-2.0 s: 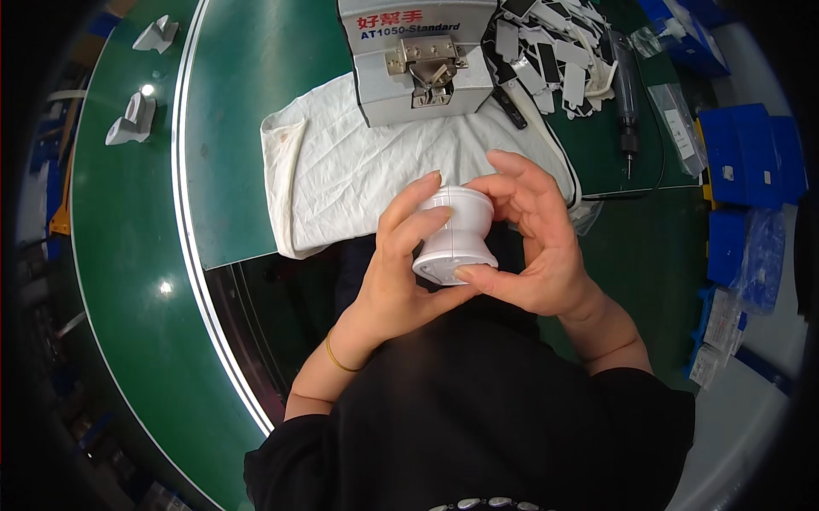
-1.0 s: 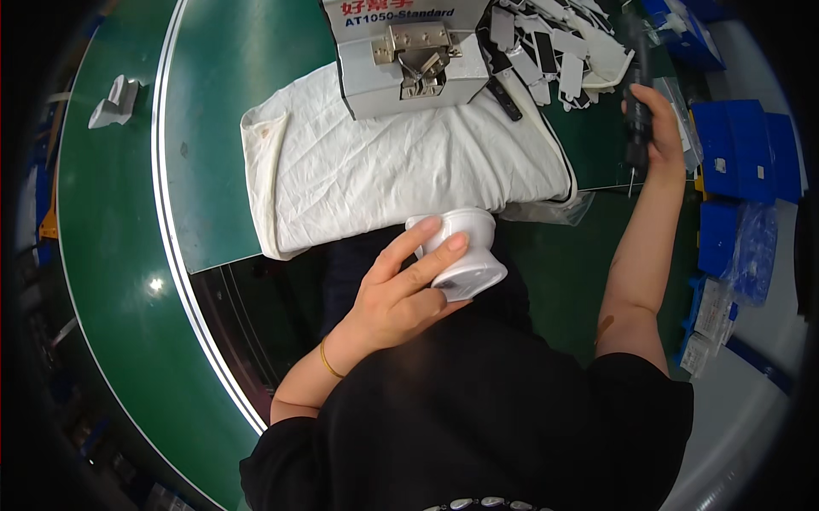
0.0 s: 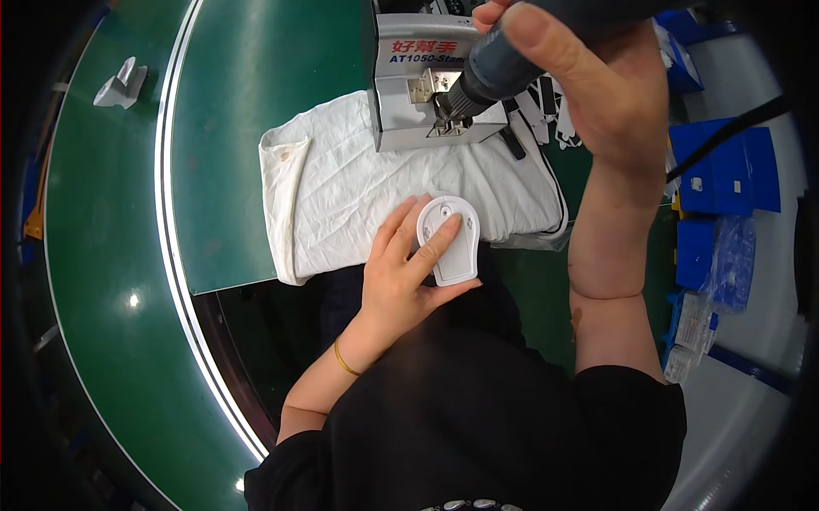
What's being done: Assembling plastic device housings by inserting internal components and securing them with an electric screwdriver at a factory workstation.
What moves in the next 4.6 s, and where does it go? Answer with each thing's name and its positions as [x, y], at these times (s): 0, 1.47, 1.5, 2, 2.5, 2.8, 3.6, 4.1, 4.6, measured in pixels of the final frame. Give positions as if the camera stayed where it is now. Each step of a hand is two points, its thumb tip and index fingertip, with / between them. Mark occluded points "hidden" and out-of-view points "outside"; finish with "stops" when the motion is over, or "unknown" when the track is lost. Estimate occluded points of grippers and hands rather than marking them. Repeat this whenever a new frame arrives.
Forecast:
white plastic device housing: [449, 239] [458, 236] [458, 237] [460, 236] [443, 236] [432, 236] [543, 223] [600, 214] [568, 214]
dark electric screwdriver: [544, 38] [599, 215] [597, 214] [589, 202] [656, 132] [629, 138] stops
small white wiping rag: [598, 116] [598, 116] [598, 116] [598, 116] [598, 116] [598, 116] [604, 123] [648, 149] [672, 62]
left hand: [465, 281]/[459, 219] [461, 275]/[472, 226] [461, 274]/[472, 226] [463, 276]/[471, 226] [452, 273]/[463, 231] [447, 265]/[446, 228] [525, 252]/[552, 164] [597, 238]/[601, 149] [562, 258]/[572, 151]
right hand: outside [557, 180]/[583, 67] [557, 182]/[583, 69] [560, 182]/[581, 74] [656, 100]/[645, 91] [623, 114]/[625, 115] [609, 124]/[613, 123] [635, 130]/[631, 121] [672, 68]/[666, 53]

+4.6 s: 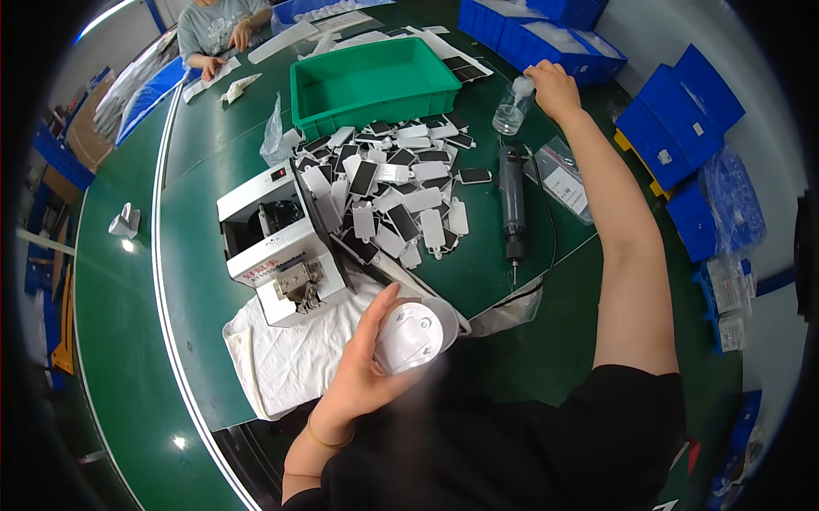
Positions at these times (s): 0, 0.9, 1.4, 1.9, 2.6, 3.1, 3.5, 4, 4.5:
white plastic device housing: [413, 336] [366, 375] [363, 416] [360, 407] [360, 405] stops
small white wiping rag: [529, 82] [529, 86] [388, 360] [367, 389] [370, 383] [375, 381] [378, 384] [372, 377] [379, 385]
left hand: [428, 370]/[395, 285] [391, 398]/[350, 347] [386, 429]/[350, 390] [380, 418]/[347, 385] [375, 418]/[343, 382] [376, 410]/[345, 380] [373, 407]/[339, 383] stops
right hand: [540, 83]/[528, 72] [539, 80]/[528, 72] [414, 353]/[382, 362] [394, 393]/[366, 397] [395, 388]/[369, 391] [400, 387]/[370, 387] [399, 389]/[372, 390] [396, 380]/[367, 382] [397, 387]/[374, 387]

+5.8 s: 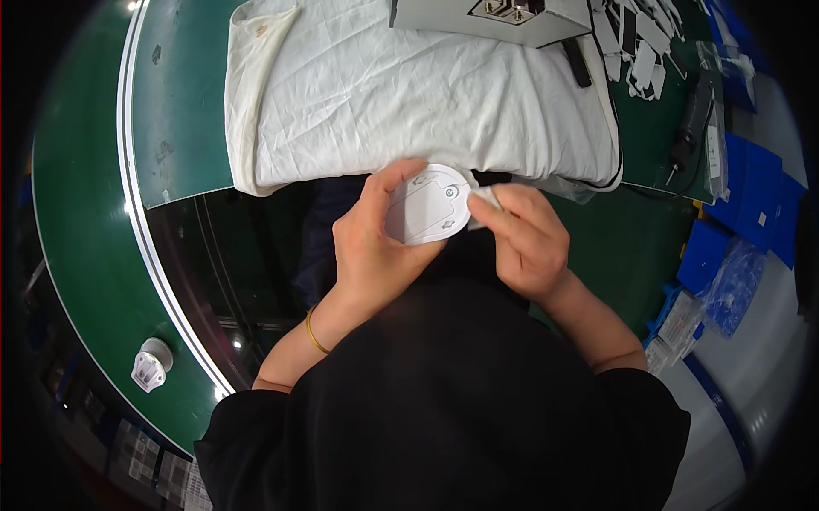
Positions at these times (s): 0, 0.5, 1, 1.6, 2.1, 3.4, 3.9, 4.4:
white plastic device housing: [430, 204] [425, 203] [426, 208] [419, 209] [419, 238] [276, 160] [346, 100] hidden
small white wiping rag: [484, 198] [481, 182] [517, 184] [490, 203] [514, 164] hidden hidden hidden
left hand: [444, 218]/[413, 166] [445, 217]/[415, 164] [442, 217]/[419, 164] [445, 212]/[407, 144] [435, 232]/[387, 140] [208, 165]/[214, 86] [239, 253]/[99, 170] [149, 60]/[104, 47]
right hand: [500, 214]/[477, 199] [499, 206]/[474, 194] [525, 194]/[521, 172] [475, 183]/[474, 175] [523, 159]/[534, 123] [391, 136]/[407, 75] [513, 35]/[403, 28] [336, 61]/[316, 7]

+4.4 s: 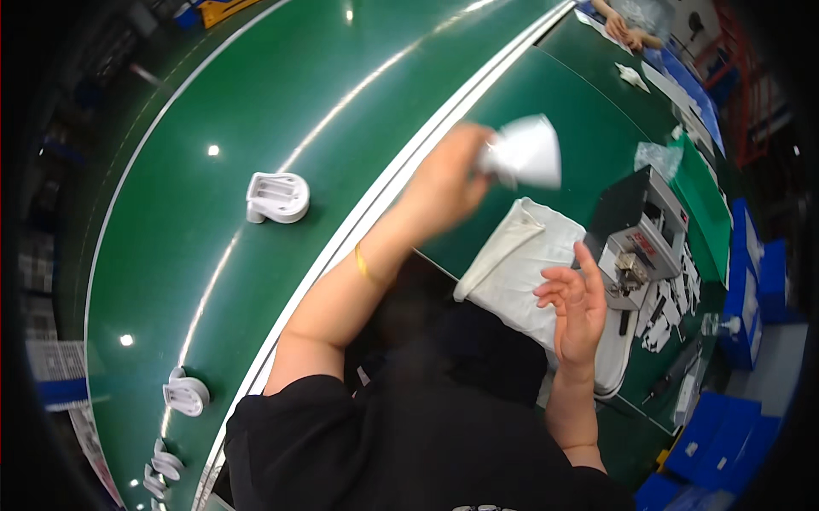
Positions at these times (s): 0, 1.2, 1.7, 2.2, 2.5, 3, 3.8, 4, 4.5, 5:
white plastic device housing: [525, 152] [516, 71] stops
white plastic device housing: [278, 198] [583, 335] [610, 349] [608, 343] [600, 345] [616, 348] [611, 346] [608, 340] [597, 341] [580, 341]
dark electric screwdriver: [674, 370] [674, 370] [674, 370] [674, 370] [674, 370] [674, 370] [674, 370] [674, 370] [677, 370] [721, 283]
white battery cover: hidden hidden hidden [602, 354] [582, 357] [579, 365] [589, 338] [587, 334] [574, 346] [560, 350]
left hand: [487, 173]/[490, 135] [541, 350]/[578, 293] [562, 383]/[596, 306] [564, 380]/[597, 310] [555, 381]/[591, 310] [580, 359]/[595, 308] [577, 378]/[598, 316] [576, 372]/[591, 307] [559, 377]/[581, 293] [537, 365]/[583, 337]
right hand: [578, 284]/[569, 249] [577, 330]/[578, 302] [645, 316]/[658, 301] [608, 356]/[625, 338] [593, 357]/[605, 340] [592, 358]/[619, 313] [596, 373]/[613, 322] [650, 358]/[666, 332] [684, 353]/[679, 353] [712, 273]/[740, 250]

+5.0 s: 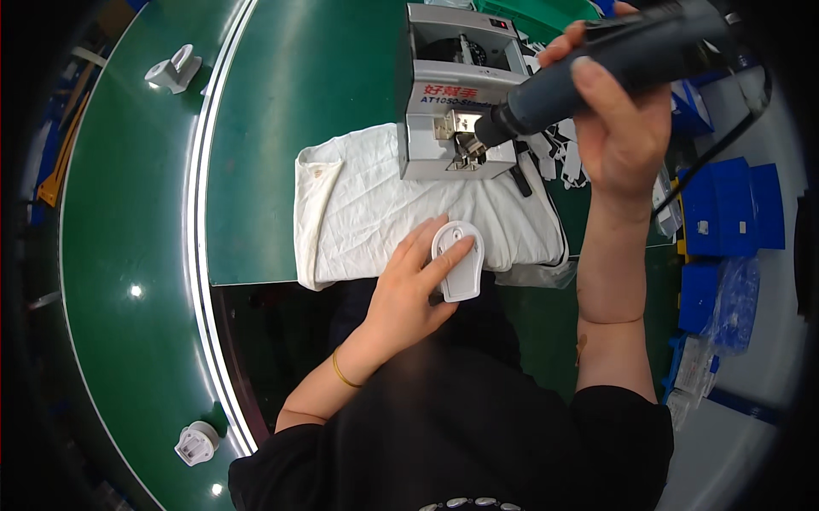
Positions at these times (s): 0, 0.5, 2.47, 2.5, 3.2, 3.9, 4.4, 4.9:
white plastic device housing: [458, 259] [449, 262] [453, 265] [451, 265] [191, 138] [168, 121] stops
white plastic device housing: [197, 443] [197, 443] [197, 443] [197, 443] [197, 443] [167, 371] [348, 277] [457, 254]
dark electric screwdriver: [601, 70] [570, 54] [649, 187] [650, 182] [611, 191] [615, 190] stops
left hand: [448, 297]/[471, 242] [465, 298]/[469, 245] [460, 294]/[478, 257] [458, 294]/[481, 261] [206, 157]/[184, 157] [183, 392]/[145, 354] [315, 284]/[282, 209] [480, 304]/[443, 201]
right hand: [577, 64]/[609, 10] [534, 5]/outside [650, 151]/[650, 130] [666, 143]/[661, 131] [613, 164]/[616, 161] [561, 147]/[568, 128] [544, 145]/[556, 135] [580, 166]/[579, 138]

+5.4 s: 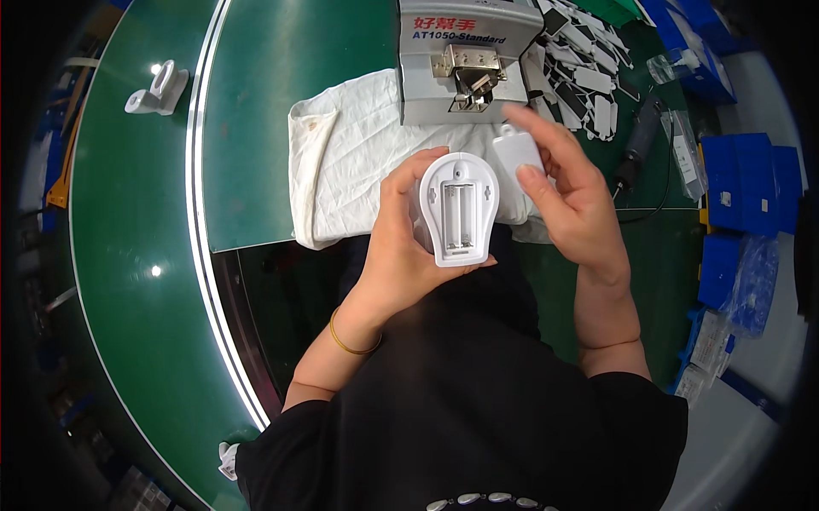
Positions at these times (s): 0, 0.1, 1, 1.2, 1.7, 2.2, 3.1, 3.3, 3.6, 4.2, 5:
dark electric screwdriver: [639, 143] [639, 143] [639, 143] [639, 143] [639, 143] [639, 143] [647, 142] [663, 101] outside outside [491, 135]
white battery cover: [518, 155] [523, 163] [464, 241] [461, 242] [454, 233] [453, 224] [462, 219] stops
left hand: [489, 261]/[436, 157] [484, 259]/[432, 159] [455, 231]/[453, 174] [453, 231]/[450, 181] [447, 227]/[440, 177] [453, 220]/[432, 165] [463, 246]/[461, 174] [458, 248]/[475, 189] [458, 249]/[480, 206] [471, 250]/[478, 199] [472, 250]/[479, 201]
right hand: [521, 173]/[512, 129] [527, 172]/[523, 131] [472, 220]/[481, 130] [469, 222]/[479, 130] [481, 264]/[475, 149] [473, 230]/[478, 151] [642, 122]/[641, 116] [678, 87]/[682, 56] outside outside [520, 136]/[556, 35]

